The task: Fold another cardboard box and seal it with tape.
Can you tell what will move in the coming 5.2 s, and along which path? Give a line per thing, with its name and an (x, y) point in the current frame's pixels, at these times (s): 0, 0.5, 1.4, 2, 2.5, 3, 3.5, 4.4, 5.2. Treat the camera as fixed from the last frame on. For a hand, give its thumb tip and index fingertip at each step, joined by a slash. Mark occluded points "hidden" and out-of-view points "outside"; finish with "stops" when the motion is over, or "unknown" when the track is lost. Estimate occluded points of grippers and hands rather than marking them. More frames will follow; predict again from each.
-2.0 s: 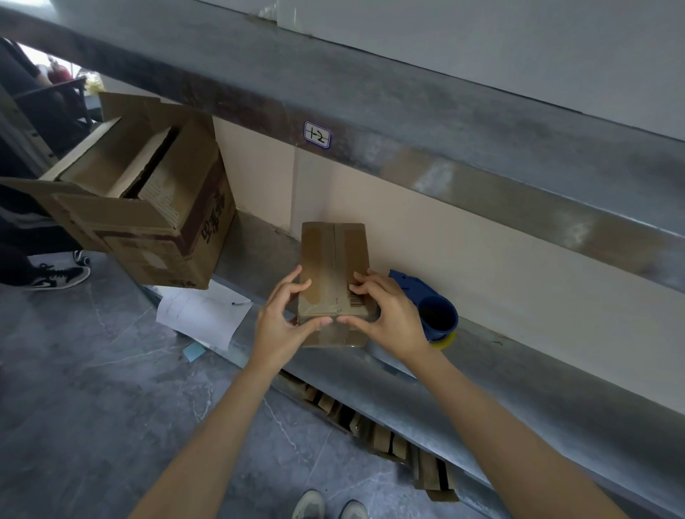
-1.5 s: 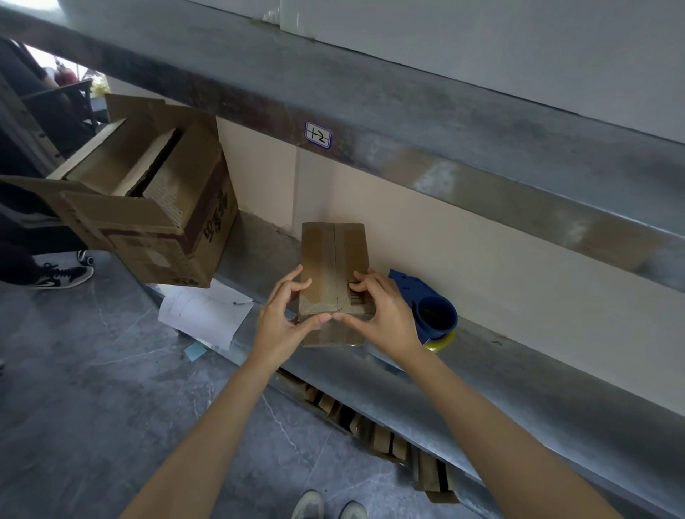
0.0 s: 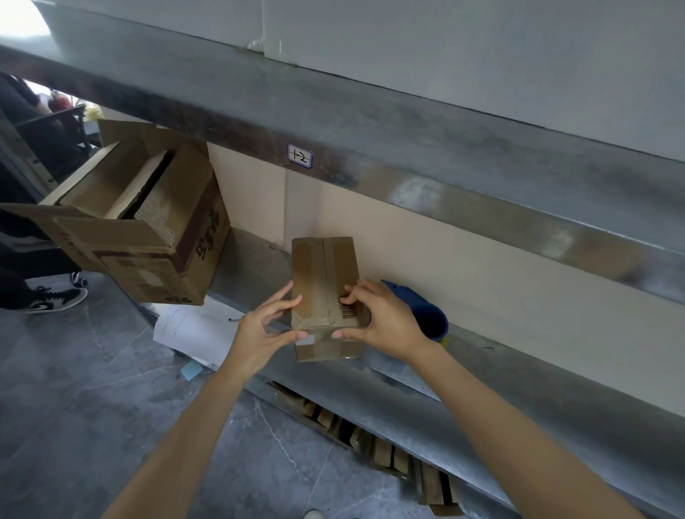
small taped cardboard box with barcode: (325, 297) (318, 300) (307, 289) (333, 289) (335, 284) (377, 255) (475, 297) outside outside
left hand: (308, 335)/(305, 298) (291, 334)/(287, 296) (265, 293)/(248, 271) (287, 274)/(274, 244) (285, 275)/(267, 228) (310, 250)/(295, 194) (403, 296)/(402, 221) outside/(680, 374) outside
right hand: (333, 333)/(344, 300) (348, 344)/(329, 304) (340, 295)/(349, 259) (331, 303)/(359, 265) (317, 294)/(354, 256) (352, 275)/(389, 241) (480, 338)/(531, 307) outside outside

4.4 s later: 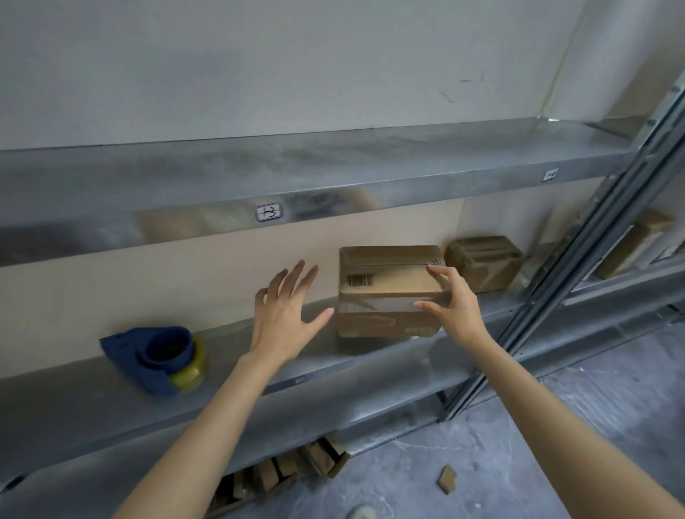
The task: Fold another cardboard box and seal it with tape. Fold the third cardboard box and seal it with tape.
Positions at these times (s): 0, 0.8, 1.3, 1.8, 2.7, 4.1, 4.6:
small taped cardboard box with barcode: (391, 290) (420, 281) (418, 282) (403, 283) stops
left hand: (332, 306)/(314, 269) (403, 264)/(382, 238) (419, 269)/(389, 243) (387, 275)/(350, 252) outside outside outside
right hand: (412, 303)/(427, 270) (451, 282)/(456, 253) (458, 280)/(459, 253) (421, 255)/(415, 229) (24, 397)/(25, 347) outside outside

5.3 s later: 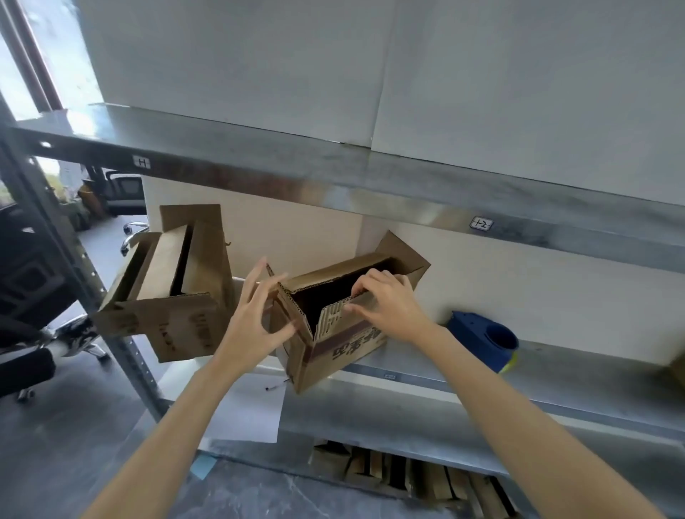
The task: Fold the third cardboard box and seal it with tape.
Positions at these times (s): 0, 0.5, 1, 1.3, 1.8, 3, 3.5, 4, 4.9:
printed cardboard box with maroon stripe: (340, 319) (332, 322) (359, 324) (400, 320) (431, 312) (450, 306) (448, 306) (450, 308) (434, 314)
left hand: (301, 323)/(293, 277) (315, 311)/(286, 278) (318, 303)/(313, 275) (354, 291)/(357, 269) (378, 275)/(369, 263) (375, 312)/(378, 281) (393, 312)/(388, 292) (389, 312)/(382, 291) (376, 307)/(375, 284)
right hand: (344, 303)/(354, 296) (346, 298)/(351, 285) (385, 299)/(388, 283) (424, 299)/(428, 282) (452, 297)/(448, 290) (479, 277)/(471, 263) (467, 282)/(469, 255) (478, 296)/(476, 262) (459, 314)/(457, 293)

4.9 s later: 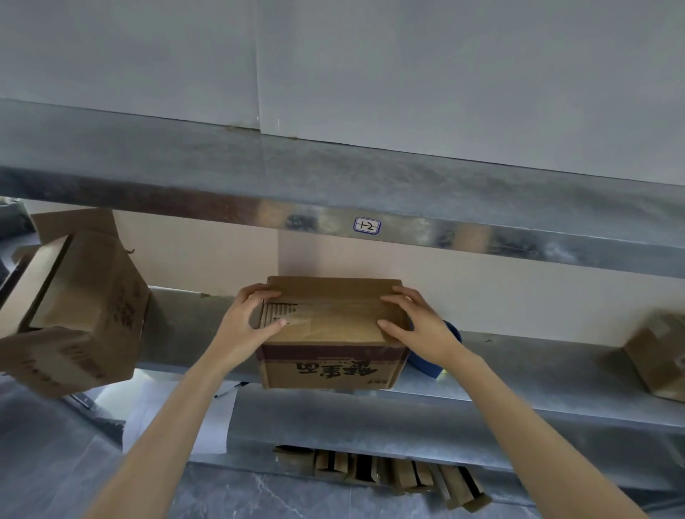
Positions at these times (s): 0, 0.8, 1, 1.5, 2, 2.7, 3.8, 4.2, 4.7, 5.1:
printed cardboard box with maroon stripe: (332, 334) (335, 330) (339, 328) (342, 325) (345, 327) (335, 330) (326, 335) stops
blue tape dispenser: (433, 353) (433, 353) (433, 353) (434, 335) (431, 336) (450, 312) (326, 293) (327, 294) stops
left hand: (284, 321)/(282, 294) (313, 312)/(310, 294) (313, 313)/(309, 294) (312, 312)/(309, 293) (312, 312)/(309, 291) (312, 314)/(308, 292) (310, 317)/(297, 287) (301, 316)/(293, 288) stops
right hand: (381, 321)/(382, 295) (365, 305)/(367, 295) (422, 300)/(417, 295) (410, 352)/(420, 318) (415, 350)/(417, 304) (441, 320)/(454, 278) (330, 302)/(314, 265) (328, 293)/(317, 266) (324, 302)/(316, 267) (323, 298)/(317, 263)

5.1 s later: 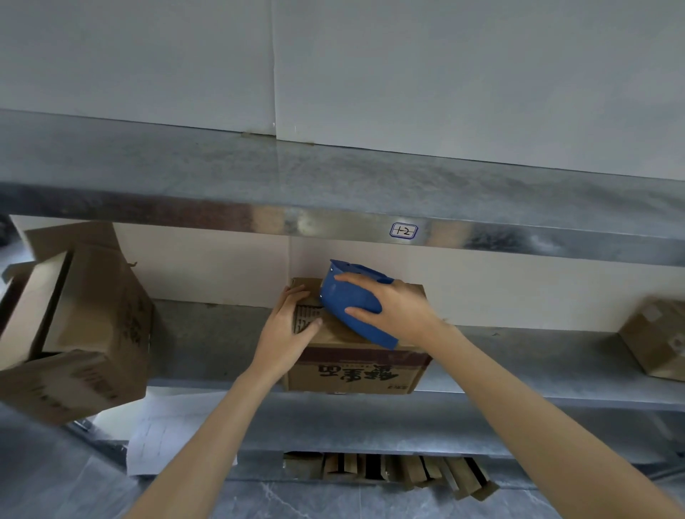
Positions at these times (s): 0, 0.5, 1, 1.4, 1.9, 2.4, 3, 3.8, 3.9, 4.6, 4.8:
blue tape dispenser: (361, 302) (363, 305) (353, 300) (351, 313) (354, 315) (348, 319) (401, 314) (433, 314) (435, 313) (424, 310) (413, 306)
left hand: (322, 318)/(313, 293) (316, 323)/(310, 301) (294, 280)/(300, 259) (298, 291)/(319, 279) (295, 300)/(314, 285) (295, 291)/(309, 274) (230, 289)/(235, 269) (294, 315)/(275, 260) (294, 315)/(277, 262) (293, 320)/(273, 268) (293, 321)/(270, 268)
right hand: (348, 303)/(339, 269) (352, 306)/(340, 277) (341, 312)/(329, 269) (342, 331)/(324, 289) (344, 331)/(326, 287) (341, 334)/(322, 294) (392, 327)/(372, 287) (422, 321)/(406, 285) (423, 318)/(406, 284) (413, 315)/(394, 285) (402, 309)/(383, 281)

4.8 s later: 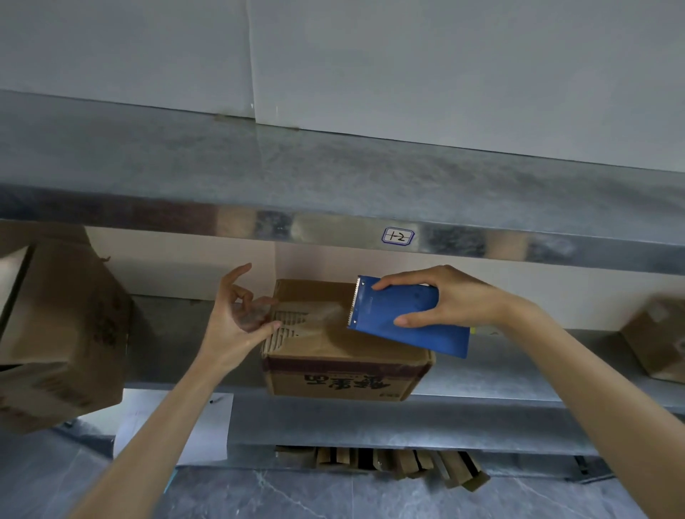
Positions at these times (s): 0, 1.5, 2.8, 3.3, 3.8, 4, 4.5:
printed cardboard box with maroon stripe: (346, 341) (346, 343) (348, 346) (354, 346) (357, 348) (363, 349) (373, 348)
blue tape dispenser: (409, 316) (401, 317) (402, 319) (401, 320) (408, 317) (422, 318) (490, 320)
left hand: (278, 326)/(252, 269) (243, 307)/(236, 284) (312, 308)/(304, 284) (326, 323)/(312, 288) (328, 325)/(314, 287) (331, 324)/(317, 281) (336, 324)/(322, 282)
right hand: (396, 319)/(376, 287) (379, 317)/(360, 291) (379, 321)/(360, 294) (380, 322)/(363, 290) (389, 316)/(367, 289) (405, 316)/(377, 290) (477, 322)/(449, 294)

